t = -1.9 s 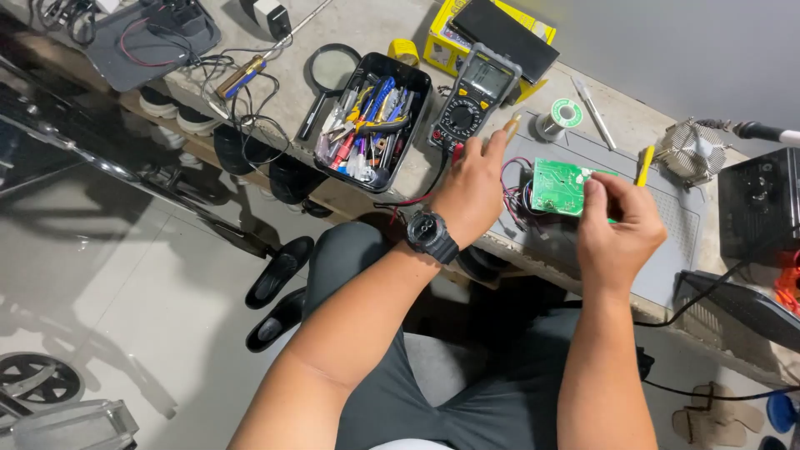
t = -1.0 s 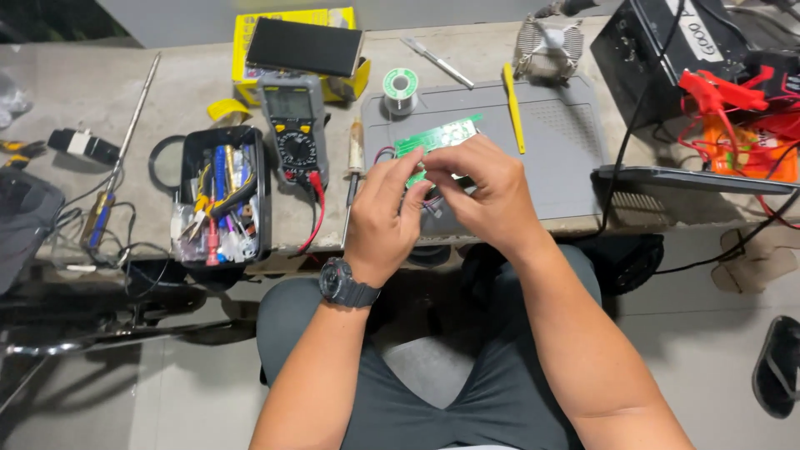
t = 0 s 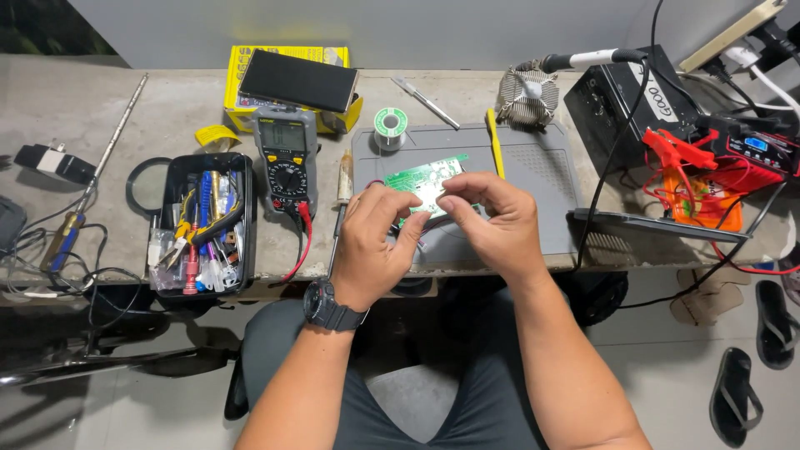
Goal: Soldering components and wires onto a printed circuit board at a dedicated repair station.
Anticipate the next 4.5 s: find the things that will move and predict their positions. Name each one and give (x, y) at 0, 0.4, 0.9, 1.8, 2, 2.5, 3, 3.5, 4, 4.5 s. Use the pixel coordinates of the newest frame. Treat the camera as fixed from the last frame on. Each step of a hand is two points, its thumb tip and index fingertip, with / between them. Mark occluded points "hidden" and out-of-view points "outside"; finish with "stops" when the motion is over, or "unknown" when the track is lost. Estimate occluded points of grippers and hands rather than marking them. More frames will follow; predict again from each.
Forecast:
green circuit board with wires: (425, 186) (423, 189) (431, 193) (435, 199) (437, 198) (432, 195) (419, 193) (427, 194) stops
white and black soldering iron: (572, 61) (572, 61) (572, 61) (581, 59) (592, 53) (534, 170) (460, 191) (533, 171) (529, 201) (518, 221)
left hand: (427, 211)/(421, 204) (419, 213)/(415, 218) (403, 202)/(402, 205) (400, 205)/(401, 204) (403, 203)/(405, 201) (413, 205)/(417, 203) (407, 208)/(420, 206) (391, 199)/(389, 200) (398, 211)/(393, 215) (385, 215)/(379, 221)
right hand: (445, 197)/(446, 181) (439, 199)/(438, 178) (494, 169)/(490, 165) (574, 55)/(578, 46) (587, 42)/(589, 38) (511, 171)/(515, 164) (437, 212)/(456, 208) (552, 169)/(542, 161) (539, 196)/(534, 191) (524, 215)/(528, 212)

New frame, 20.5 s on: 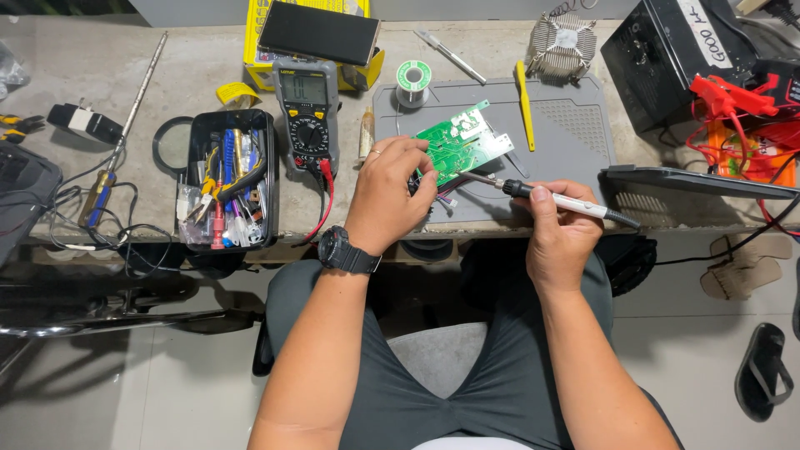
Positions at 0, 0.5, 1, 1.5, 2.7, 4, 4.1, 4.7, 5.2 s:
white and black soldering iron: (542, 195) (557, 196) (594, 160) (592, 82) (575, 60) (573, 64) (576, 65) (587, 67) (576, 64)
right hand: (540, 185)/(548, 190) (556, 183)/(562, 187) (593, 143)/(609, 148) (571, 70)/(589, 61) (561, 56)/(572, 43) (558, 66)/(566, 47) (564, 62)/(576, 49) (582, 42)/(582, 58) (561, 58)/(573, 48)

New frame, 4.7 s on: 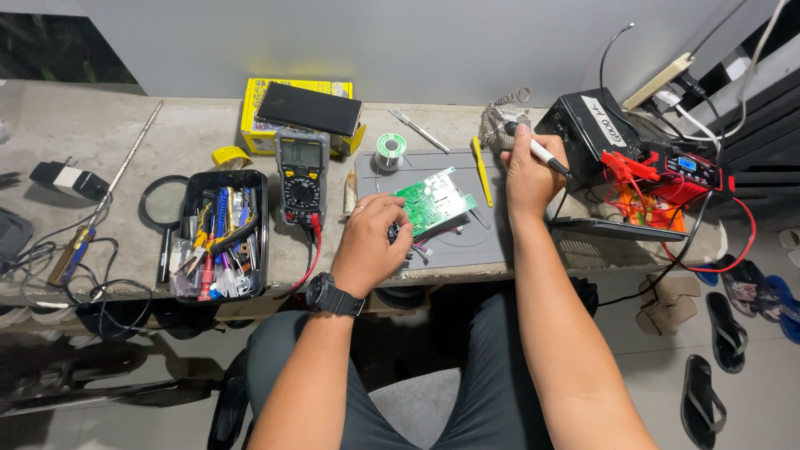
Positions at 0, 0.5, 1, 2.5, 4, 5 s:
white and black soldering iron: (528, 143) (520, 140) (521, 168) (529, 162) (533, 191) (504, 180)
right hand: (522, 125)/(523, 136) (508, 135)/(516, 129) (509, 165)/(504, 154) (523, 155)/(530, 152) (535, 176)/(525, 183) (492, 169)/(494, 174)

